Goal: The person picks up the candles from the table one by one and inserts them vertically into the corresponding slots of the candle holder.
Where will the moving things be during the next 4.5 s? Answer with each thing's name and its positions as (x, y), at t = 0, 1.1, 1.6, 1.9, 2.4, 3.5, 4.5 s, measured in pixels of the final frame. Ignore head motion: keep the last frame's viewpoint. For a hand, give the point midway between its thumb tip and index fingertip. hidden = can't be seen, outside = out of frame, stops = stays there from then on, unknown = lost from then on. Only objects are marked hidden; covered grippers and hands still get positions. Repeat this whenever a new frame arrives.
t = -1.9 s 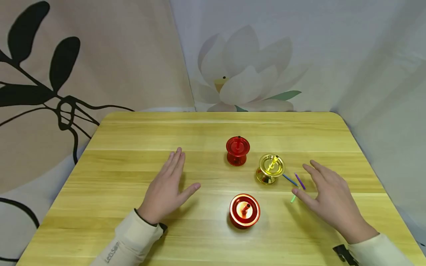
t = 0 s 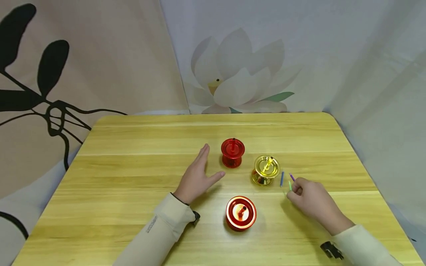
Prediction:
green candle: (291, 187) (277, 167) (267, 158) (264, 157) (259, 154) (251, 146) (247, 139)
left hand: (212, 158) (221, 153) (224, 151) (226, 149) stops
right hand: (288, 194) (273, 172) (264, 164) (261, 161) (256, 158) (248, 151) (244, 142)

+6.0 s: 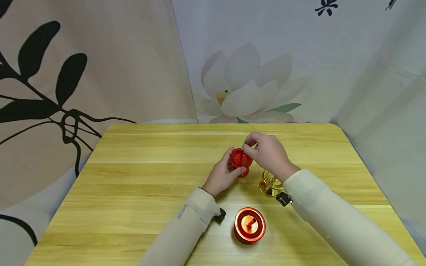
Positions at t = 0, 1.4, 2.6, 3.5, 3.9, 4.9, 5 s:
right hand: (240, 146) (237, 147) (258, 149) (283, 164) (285, 170) (292, 186) (294, 188)

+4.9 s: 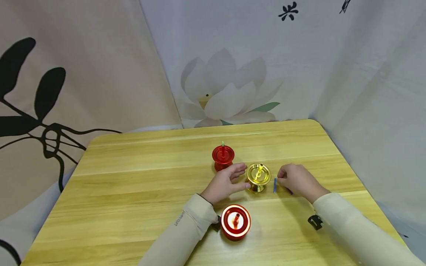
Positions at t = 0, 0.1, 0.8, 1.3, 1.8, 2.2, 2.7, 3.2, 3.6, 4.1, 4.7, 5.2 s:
purple candle: (290, 192) (290, 192) (287, 185) (285, 184) (286, 181) (285, 178) (284, 175) (283, 174) (279, 170) (276, 167) (271, 164) (268, 161)
left hand: (245, 174) (245, 174) (249, 173) (251, 174) stops
right hand: (274, 181) (276, 182) (283, 185) (282, 184) (281, 184) (279, 181) (278, 177) (277, 174) (274, 170) (272, 167) (266, 164) (262, 161)

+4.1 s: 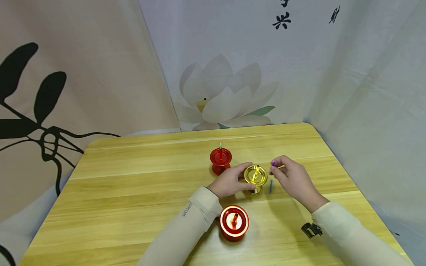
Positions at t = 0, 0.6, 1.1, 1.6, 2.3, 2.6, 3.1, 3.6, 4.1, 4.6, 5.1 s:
purple candle: (272, 168) (268, 165) (264, 162) (263, 161) (261, 161) stops
left hand: (250, 174) (251, 174) (250, 174) (250, 174) (250, 174) (250, 173) (249, 173) (239, 176) (224, 181) (219, 193) (225, 211)
right hand: (268, 167) (262, 164) (259, 162) (257, 160) (255, 160) (255, 162) (255, 163) (264, 162) (270, 172) (267, 179) (262, 184)

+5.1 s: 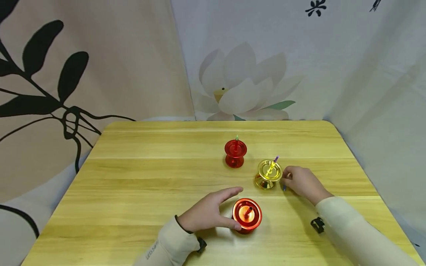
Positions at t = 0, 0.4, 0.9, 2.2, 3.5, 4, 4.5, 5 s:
blue candle: (285, 185) (285, 183) (284, 182) (288, 193) (271, 193) (265, 196) (261, 199) (256, 202)
left hand: (239, 205) (246, 211) stops
right hand: (277, 181) (280, 180) (280, 185) (282, 191) (265, 196) (259, 197) (255, 201) (251, 204)

